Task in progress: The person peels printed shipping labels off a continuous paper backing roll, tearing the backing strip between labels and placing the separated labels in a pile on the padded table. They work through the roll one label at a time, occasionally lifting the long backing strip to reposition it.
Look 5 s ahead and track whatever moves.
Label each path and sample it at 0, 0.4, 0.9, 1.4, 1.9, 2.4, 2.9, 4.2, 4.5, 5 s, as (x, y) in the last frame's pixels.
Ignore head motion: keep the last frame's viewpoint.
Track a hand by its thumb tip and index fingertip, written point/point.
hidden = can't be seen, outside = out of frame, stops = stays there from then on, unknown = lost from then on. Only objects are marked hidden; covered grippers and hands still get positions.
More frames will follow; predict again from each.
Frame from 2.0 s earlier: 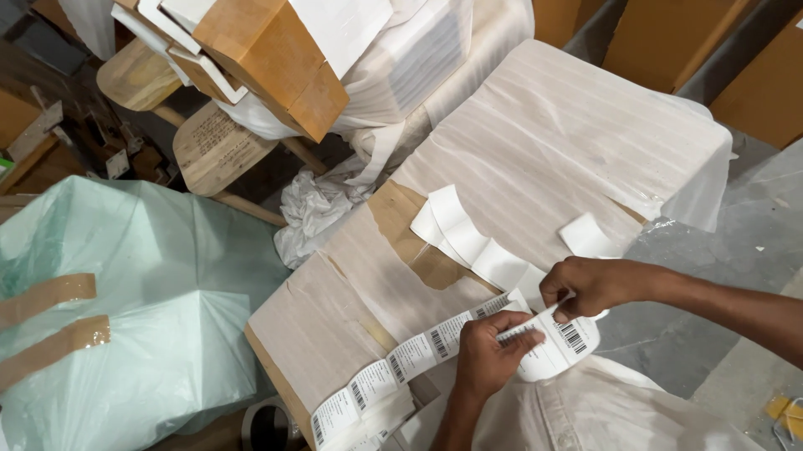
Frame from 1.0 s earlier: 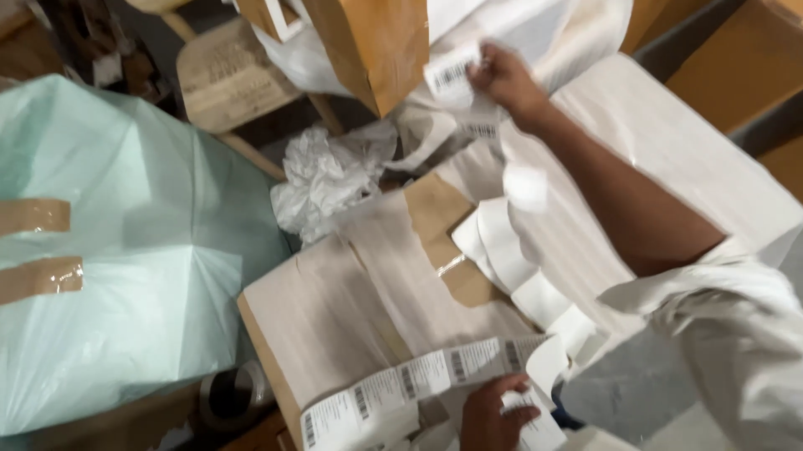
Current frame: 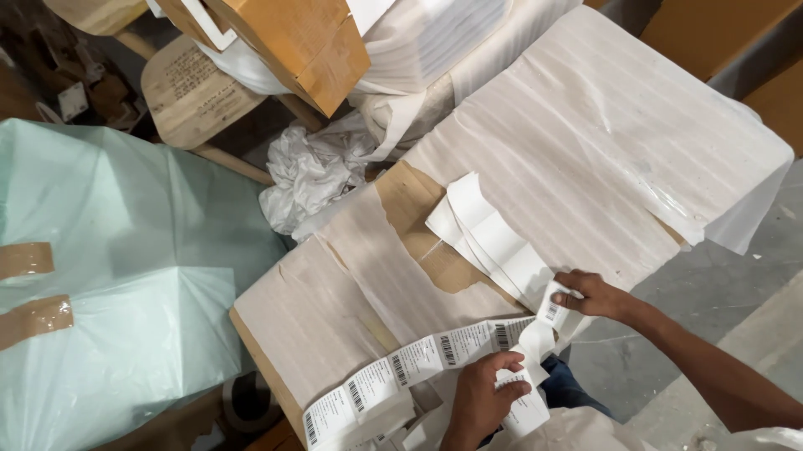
long barcode label strip: (445, 352) (456, 365) (477, 389) (748, 373) (774, 301) (746, 317) (703, 381) outside outside (696, 446)
short torn label strip: (502, 247) (493, 248) (521, 266) stops
left hand: (528, 388)/(519, 357) (525, 419)/(513, 386) (507, 380)/(487, 357) (616, 391)/(609, 359) (585, 385)/(580, 369) (574, 385)/(573, 370) (583, 388)/(578, 383) (625, 382)/(603, 388) (632, 385)/(616, 383) (630, 373)/(614, 372)
right hand: (554, 296)/(555, 290) (490, 291)/(508, 240) (513, 326)/(498, 299) (740, 173)/(781, 79) outside outside outside (626, 371)/(623, 371) (629, 371)/(623, 370) (627, 360)/(620, 361)

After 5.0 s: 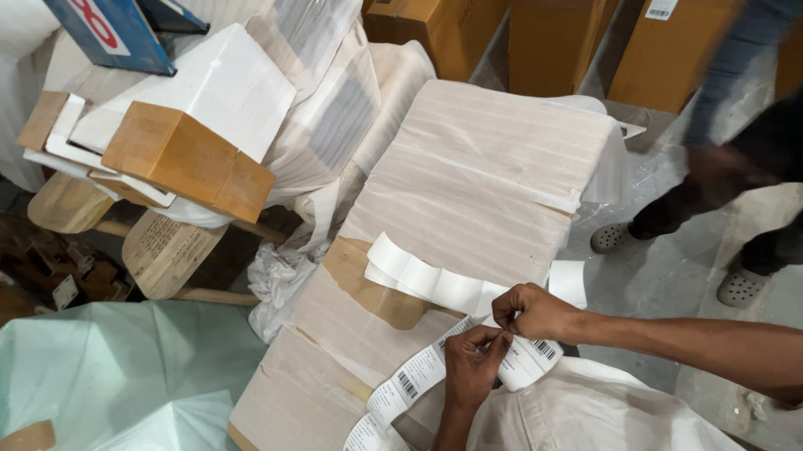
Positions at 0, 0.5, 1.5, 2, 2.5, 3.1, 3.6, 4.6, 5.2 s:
long barcode label strip: (517, 357) (426, 376) (383, 387) (363, 378) (370, 365) (352, 377) (352, 377) (458, 283) (485, 208)
short torn label strip: hidden (549, 342) (446, 252) (329, 233) (449, 295) (454, 298) (439, 294) (433, 285) (433, 285)
left hand: (511, 334)/(508, 341) (507, 350)/(503, 340) (465, 392)/(463, 386) (433, 402)/(435, 401) (461, 387)/(457, 381) (450, 338)/(414, 318) (408, 294)/(385, 278) (472, 337)/(462, 322) (496, 345)/(493, 332)
right hand: (520, 329)/(514, 331) (532, 338)/(535, 328) (372, 220)/(386, 216) (341, 203)/(338, 197) (511, 312)/(512, 303) (497, 320)/(503, 308) (480, 328)/(491, 307) (461, 240)/(457, 235) (474, 54)/(467, 50)

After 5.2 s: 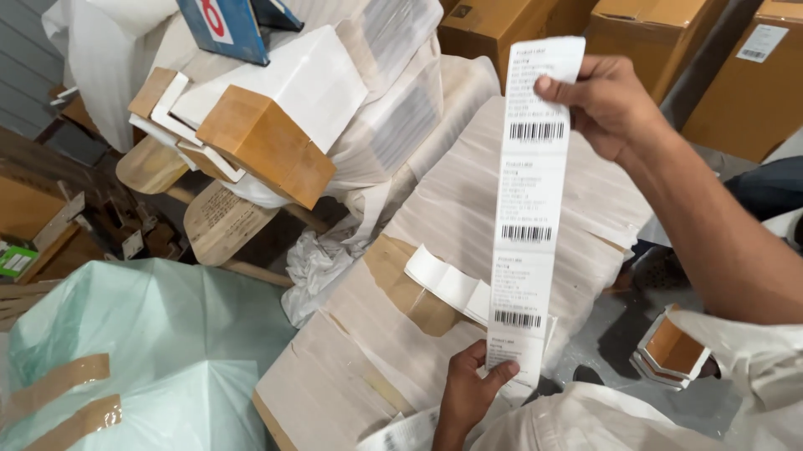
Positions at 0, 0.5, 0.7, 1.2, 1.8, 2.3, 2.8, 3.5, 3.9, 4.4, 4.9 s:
long barcode label strip: (527, 232) (542, 246) (542, 250) (524, 371) (523, 379) (528, 385) (533, 393) (429, 403) (452, 396) (408, 412) (397, 418)
short torn label strip: hidden hidden hidden hidden hidden hidden hidden (588, 346) (546, 287) (437, 233) (374, 218)
left hand: (516, 365)/(515, 352) (506, 375)/(506, 366) (502, 372)/(507, 369) (518, 367)/(515, 368) (520, 353)/(513, 354) (527, 361)/(518, 362) (530, 370)/(523, 370) (517, 378)/(511, 370) (473, 389)/(464, 378) outside (466, 447)/(457, 431)

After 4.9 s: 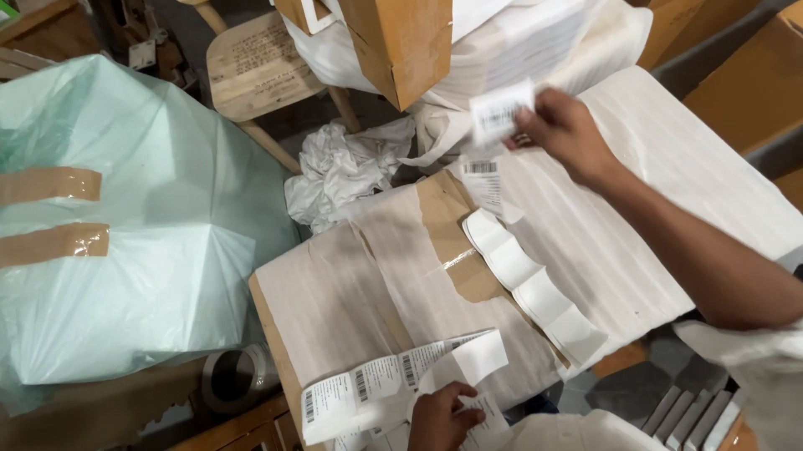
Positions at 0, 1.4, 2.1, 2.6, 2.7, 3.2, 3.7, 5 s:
long barcode label strip: (427, 370) (417, 364) (411, 361) (408, 362) (407, 362) (430, 352) (588, 332) (666, 283)
short torn label strip: (492, 150) (523, 264) (507, 256) (503, 258) (502, 264) (518, 276) stops
left hand: (482, 418)/(472, 398) (486, 444)/(472, 419) (469, 424)/(459, 396) (459, 425)/(449, 403) (460, 422)/(450, 400) (455, 356)/(440, 340) (548, 407)/(539, 378) (520, 396)/(518, 389)
right hand: (521, 120)/(520, 126) (503, 282)/(541, 241) (489, 270)/(519, 233) (485, 254)/(511, 216) (481, 264)/(499, 231) (486, 318)/(477, 300) (667, 245)/(683, 199) outside

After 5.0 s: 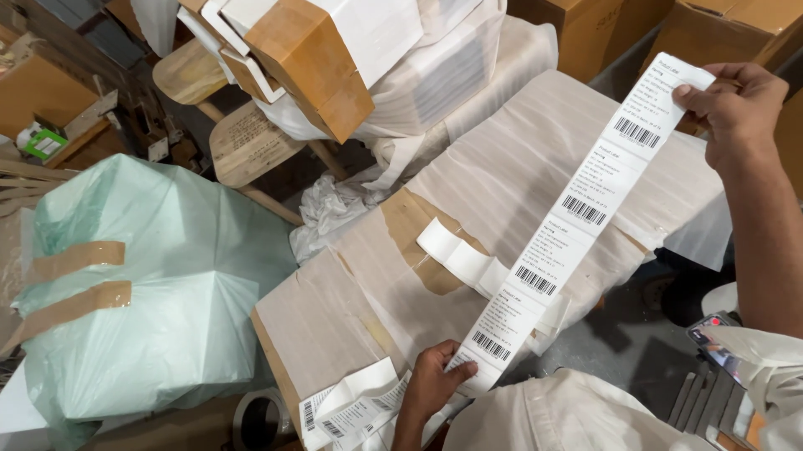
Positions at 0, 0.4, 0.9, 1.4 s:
right hand: (686, 87)/(702, 73) (687, 100)/(705, 84) (681, 100)/(696, 91) (682, 100)/(691, 96)

